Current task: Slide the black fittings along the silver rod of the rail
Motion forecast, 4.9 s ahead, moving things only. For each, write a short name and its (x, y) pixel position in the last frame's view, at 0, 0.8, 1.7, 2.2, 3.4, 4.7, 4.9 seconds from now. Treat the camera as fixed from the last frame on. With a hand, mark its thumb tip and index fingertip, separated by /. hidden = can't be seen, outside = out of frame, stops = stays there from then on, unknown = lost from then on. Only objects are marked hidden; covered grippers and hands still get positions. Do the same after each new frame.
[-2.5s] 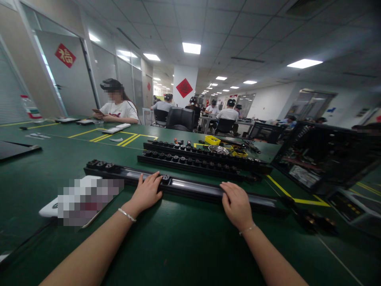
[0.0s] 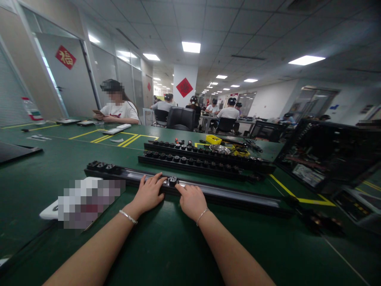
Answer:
small black fitting: (173, 180) (174, 181) (176, 182) (177, 182) (180, 182) (184, 183) (185, 183)
right hand: (182, 196)/(175, 186) (183, 195)/(176, 186) (185, 196)/(178, 187) (185, 195)/(179, 188) (187, 195)/(182, 189) (190, 197)/(186, 189) (191, 196)/(186, 190)

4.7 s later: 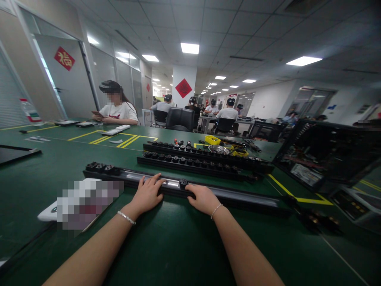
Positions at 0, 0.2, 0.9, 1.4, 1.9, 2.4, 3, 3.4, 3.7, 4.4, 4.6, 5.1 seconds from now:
small black fitting: (183, 184) (183, 183) (187, 184) (188, 184) (189, 184) (191, 184) (192, 185) (193, 185) (194, 185) (196, 186) stops
right hand: (189, 197)/(185, 190) (190, 196)/(185, 190) (194, 197)/(188, 191) (197, 199)/(190, 191) (198, 199)/(191, 191) (200, 199)/(193, 191) (201, 197)/(194, 191) (201, 197)/(195, 192) (202, 197)/(196, 192) (205, 198)/(198, 193) (205, 198)/(200, 194) (210, 200)/(200, 193)

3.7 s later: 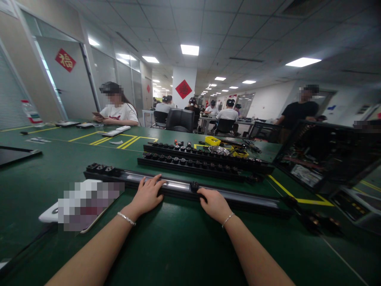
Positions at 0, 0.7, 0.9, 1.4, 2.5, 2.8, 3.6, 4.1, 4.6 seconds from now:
small black fitting: (195, 186) (196, 187) (198, 187) (198, 187) (203, 188) (203, 188) (206, 188) stops
right hand: (202, 198)/(196, 193) (205, 199)/(198, 194) (206, 199)/(200, 195) (210, 201)/(201, 194) (214, 201)/(206, 194) (213, 201)/(206, 194) (215, 202)/(209, 195) stops

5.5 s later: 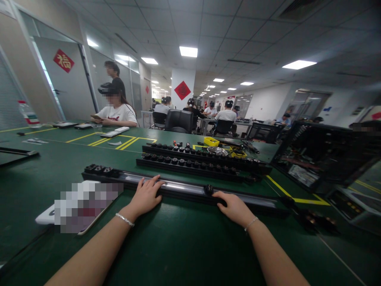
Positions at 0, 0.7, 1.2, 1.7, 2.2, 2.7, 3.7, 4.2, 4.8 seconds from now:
small black fitting: (208, 190) (211, 191) (212, 191) (214, 191) (217, 191) (219, 192) (221, 191) stops
right hand: (219, 204)/(212, 197) (221, 204)/(214, 197) (223, 204)/(215, 198) (224, 204)/(217, 198) (225, 203)/(220, 200) (225, 202)/(222, 202) (217, 192)/(222, 185) (218, 192)/(222, 185) (221, 193)/(223, 186)

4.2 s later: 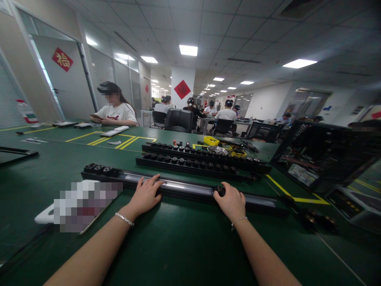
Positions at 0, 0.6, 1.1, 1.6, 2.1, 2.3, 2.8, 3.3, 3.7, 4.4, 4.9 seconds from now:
small black fitting: (221, 190) (223, 191) (225, 191) (225, 190) (227, 191) (227, 191) (229, 191) (231, 191) (232, 192) (233, 192) (236, 192)
right hand: (218, 191)/(221, 184) (221, 193)/(223, 185) (223, 193)/(225, 186) (223, 193)/(224, 186) (225, 194)/(226, 186) (225, 193)/(227, 186) (227, 194)/(228, 186) (229, 194)/(230, 186) (231, 194)/(231, 185) (232, 195)/(232, 186) (235, 195)/(234, 186)

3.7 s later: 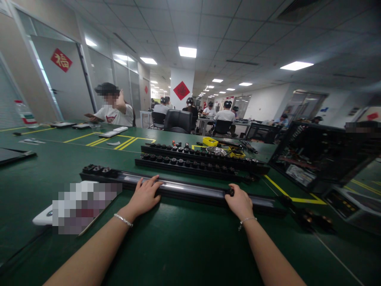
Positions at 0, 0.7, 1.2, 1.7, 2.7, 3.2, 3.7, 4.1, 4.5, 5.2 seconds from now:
small black fitting: (231, 192) (232, 192) (235, 192) (237, 192) (239, 193) (239, 192) (240, 193) (242, 193) (244, 193) (247, 194)
right hand: (229, 195)/(229, 186) (231, 195)/(230, 186) (233, 196)/(233, 186) (235, 196)/(236, 187) (237, 196)/(235, 187) (237, 196)/(235, 187) (239, 197)/(236, 188) (239, 196)/(239, 188) (241, 197)/(241, 188) (243, 197)/(245, 190)

